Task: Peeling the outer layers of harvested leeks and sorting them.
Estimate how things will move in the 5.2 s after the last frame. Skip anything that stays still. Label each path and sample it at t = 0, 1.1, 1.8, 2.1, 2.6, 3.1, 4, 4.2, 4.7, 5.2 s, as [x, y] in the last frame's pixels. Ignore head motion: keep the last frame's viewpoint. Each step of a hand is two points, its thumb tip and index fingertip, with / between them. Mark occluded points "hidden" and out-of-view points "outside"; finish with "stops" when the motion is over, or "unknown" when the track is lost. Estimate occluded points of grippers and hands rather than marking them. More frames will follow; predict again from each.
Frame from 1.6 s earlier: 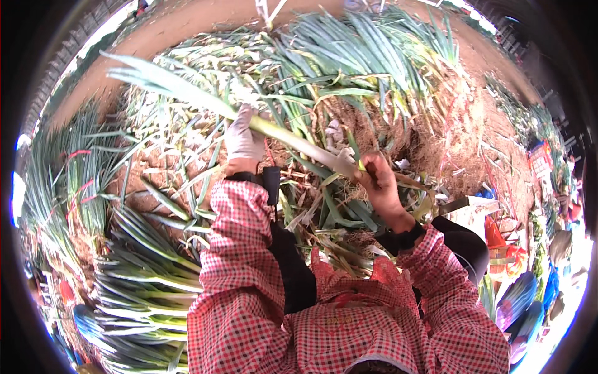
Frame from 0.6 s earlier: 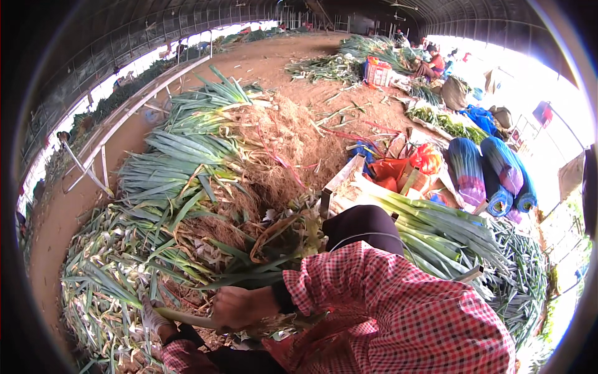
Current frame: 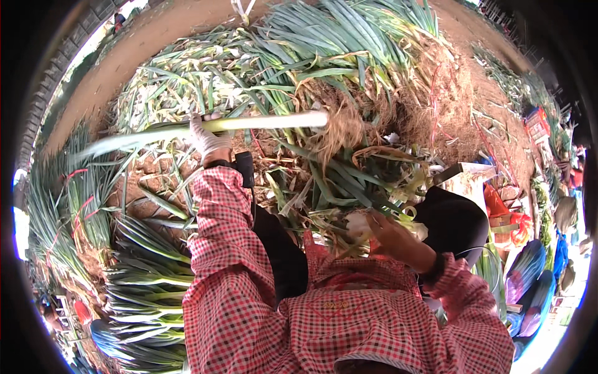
long leek with white stalk and green leaves: [211, 126] [223, 125] [223, 127] [226, 127] [234, 124] [232, 128] [220, 138] [226, 143] [286, 117] [290, 126]
long green outer leek leaf: hidden hidden hidden hidden hidden hidden hidden hidden [274, 52] [306, 68]
left hand: [191, 114]/[197, 117] [204, 107]/[201, 93] [201, 103]/[199, 95] [204, 103]/[203, 91] [220, 101]/[217, 83] [197, 105]/[204, 83] [180, 124]/[183, 97] [185, 123]/[192, 96] [265, 98]/[295, 95] [275, 97]/[281, 94]
right hand: [368, 242]/[369, 230] [338, 150]/[339, 145] [343, 152]/[342, 140] [338, 161]/[341, 151] [339, 165]/[344, 160] [335, 165]/[338, 156] [329, 185]/[330, 193] [334, 219]/[334, 217] [280, 116]/[291, 92] [297, 130]/[308, 107]

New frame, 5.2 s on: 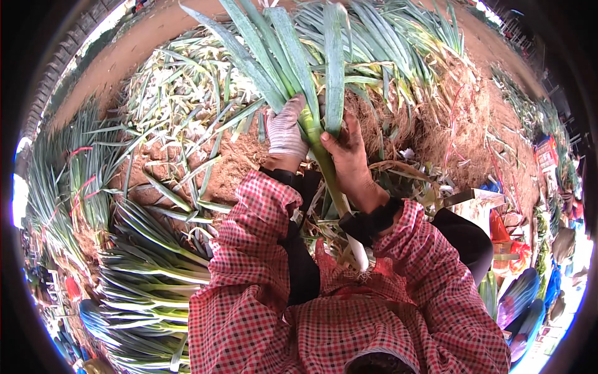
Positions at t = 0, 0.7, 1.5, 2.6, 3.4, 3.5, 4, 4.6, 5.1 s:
long leek with white stalk and green leaves: [313, 131] [266, 114] [294, 121] [261, 130] [284, 126] [286, 126] [241, 113] [293, 104] [290, 113]
long green outer leek leaf: [334, 73] [403, 127] [401, 160] stops
left hand: [301, 99]/[307, 96] [240, 86]/[239, 82] [272, 94]/[252, 88] [221, 89]/[238, 82] [253, 88]/[273, 93] [253, 87]/[272, 93] [220, 83]/[230, 86] [258, 94]/[276, 77] [264, 105]/[284, 73]
right hand: [320, 137]/[333, 114] [401, 189]/[406, 174] [345, 205]/[346, 204] [280, 186]/[281, 177] [317, 188]/[322, 179] [317, 197]/[324, 192] [369, 233]/[366, 218] [343, 164]/[353, 146] [336, 172]/[347, 157]

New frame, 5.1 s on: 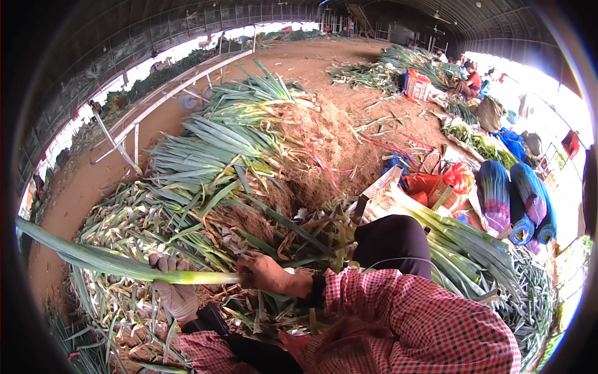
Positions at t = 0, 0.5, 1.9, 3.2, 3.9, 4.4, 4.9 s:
long leek with white stalk and green leaves: [178, 277] [172, 277] [182, 280] [165, 287] [175, 286] stops
left hand: [155, 290]/[153, 256] [146, 277]/[148, 258] [149, 269]/[146, 251] [140, 284]/[147, 286] [156, 274]/[148, 268] [174, 265]/[174, 264] [150, 269]/[156, 277]
right hand: [243, 286]/[240, 271] [252, 294]/[251, 285] [271, 276]/[267, 266] [276, 260]/[270, 248] [283, 279]/[282, 269] [283, 287]/[286, 284] [276, 278]/[271, 265]

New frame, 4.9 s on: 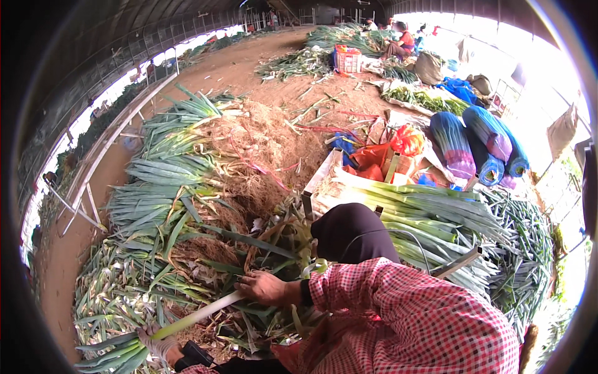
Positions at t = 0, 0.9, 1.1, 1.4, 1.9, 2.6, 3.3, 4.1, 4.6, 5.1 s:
long leek with white stalk and green leaves: [161, 334] [163, 331] [163, 332] [159, 335] [160, 338] [163, 333] [157, 335] [156, 343] [157, 309] [249, 141]
left hand: [132, 325]/[140, 330] [137, 320]/[129, 313] [133, 322]/[129, 316] [129, 327]/[124, 320] [127, 331]/[120, 320] [137, 327]/[148, 326] [123, 336]/[125, 325] [134, 354]/[135, 347] [145, 323]/[149, 293] [155, 296]/[163, 288]
right hand: [246, 297]/[236, 286] [260, 314]/[260, 310] [258, 313]/[257, 310] [248, 308]/[247, 299] [253, 312]/[252, 308] [240, 297]/[239, 287] [242, 309]/[239, 302] [240, 294]/[243, 295] [231, 318]/[214, 299] [257, 115]/[233, 115]

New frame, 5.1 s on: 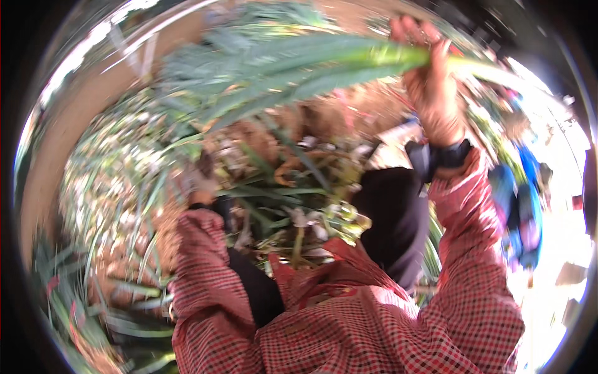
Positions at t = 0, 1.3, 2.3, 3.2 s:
long leek with white stalk and green leaves: [420, 58] [440, 204] [434, 218] [440, 214]
left hand: [181, 151]/[194, 147] [411, 159]/[415, 163] [401, 147]/[399, 157] [394, 152]/[393, 157]
right hand: [446, 46]/[419, 31] [433, 212]/[441, 212] [428, 243]/[437, 218] [437, 230]/[449, 208]

